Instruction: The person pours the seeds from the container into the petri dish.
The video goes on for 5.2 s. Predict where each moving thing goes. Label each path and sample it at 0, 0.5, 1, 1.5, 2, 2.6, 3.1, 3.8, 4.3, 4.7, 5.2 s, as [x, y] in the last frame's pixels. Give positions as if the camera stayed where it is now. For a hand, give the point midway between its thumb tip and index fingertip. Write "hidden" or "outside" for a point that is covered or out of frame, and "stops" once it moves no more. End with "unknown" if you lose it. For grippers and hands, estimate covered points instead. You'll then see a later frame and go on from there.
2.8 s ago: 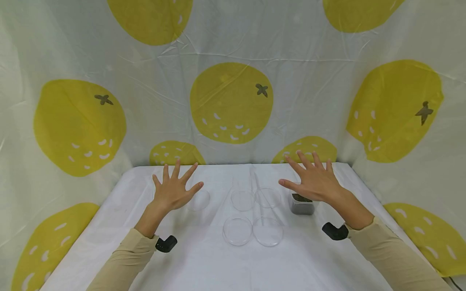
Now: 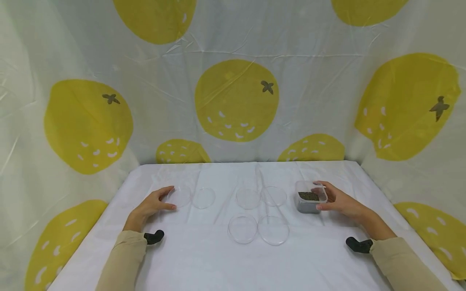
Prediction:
clear plastic seed container: [311, 197] [311, 198] [311, 196] [307, 189] [300, 182] [288, 176] [275, 173] [257, 173] [247, 171] [237, 171] [225, 172]
right hand: [321, 196] [320, 196] [321, 193] [315, 186] [309, 178] [297, 173] [285, 170] [266, 170] [257, 168] [247, 168] [233, 169]

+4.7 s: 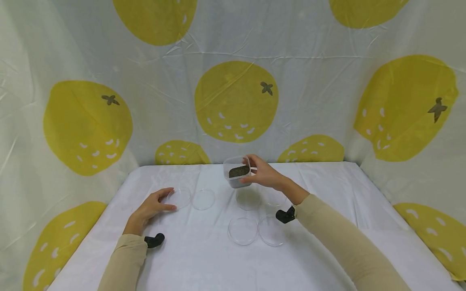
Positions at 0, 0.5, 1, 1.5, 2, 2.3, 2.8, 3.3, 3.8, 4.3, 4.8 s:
clear plastic seed container: [237, 172] [225, 173] [212, 174] [205, 174] [197, 175] [192, 176] [186, 179] stops
right hand: [247, 169] [233, 170] [221, 172] [212, 173] [204, 173] [200, 174] [193, 178] stops

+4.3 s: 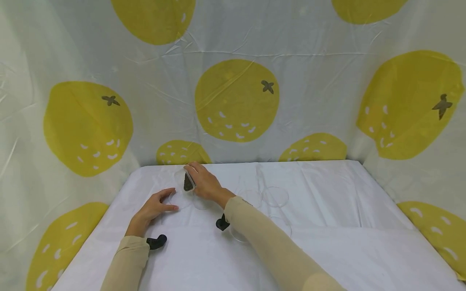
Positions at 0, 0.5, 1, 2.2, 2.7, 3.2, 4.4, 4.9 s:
clear plastic seed container: [186, 180] [186, 180] [185, 181] [186, 180] [187, 177] [189, 175] [200, 167] [219, 159]
right hand: [194, 179] [194, 178] [193, 178] [193, 177] [196, 174] [196, 172] [209, 162] [228, 153]

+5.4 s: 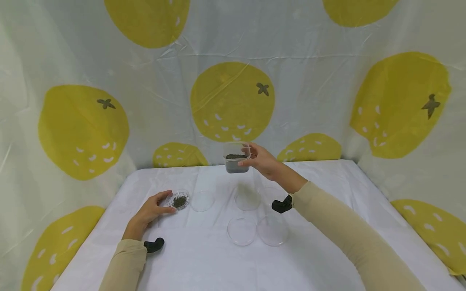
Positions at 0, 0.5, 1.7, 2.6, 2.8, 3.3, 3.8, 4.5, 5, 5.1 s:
clear plastic seed container: [236, 158] [257, 159] [282, 164] [300, 177] [305, 185] [314, 191] [310, 191] stops
right hand: [246, 153] [268, 154] [292, 160] [311, 174] [315, 181] [324, 188] [325, 177] [299, 160] [269, 162] [264, 163]

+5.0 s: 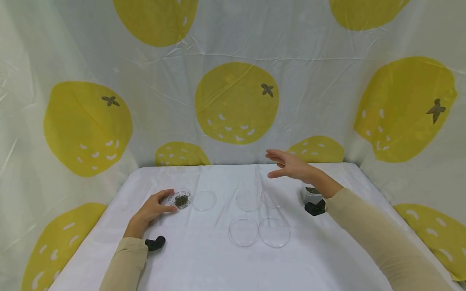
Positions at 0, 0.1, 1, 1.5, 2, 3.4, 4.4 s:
clear round petri dish lid: [204, 200] [204, 200] [204, 200] [204, 200] [203, 200] [187, 193] [181, 198]
right hand: [273, 163] [267, 163] [222, 179] [211, 193] [209, 200] [190, 193] [189, 199]

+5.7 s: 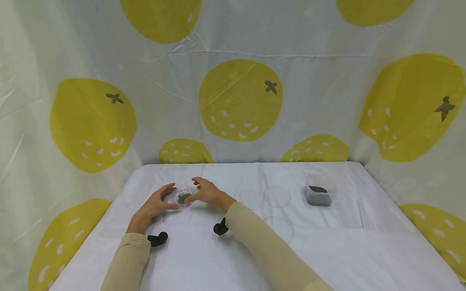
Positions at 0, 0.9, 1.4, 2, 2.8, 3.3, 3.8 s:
left hand: [182, 195] [183, 180] [194, 174] [206, 172] [219, 173] [227, 174] [239, 182]
right hand: [192, 190] [204, 174] [220, 165] [238, 160] [256, 159] [266, 159] [278, 159]

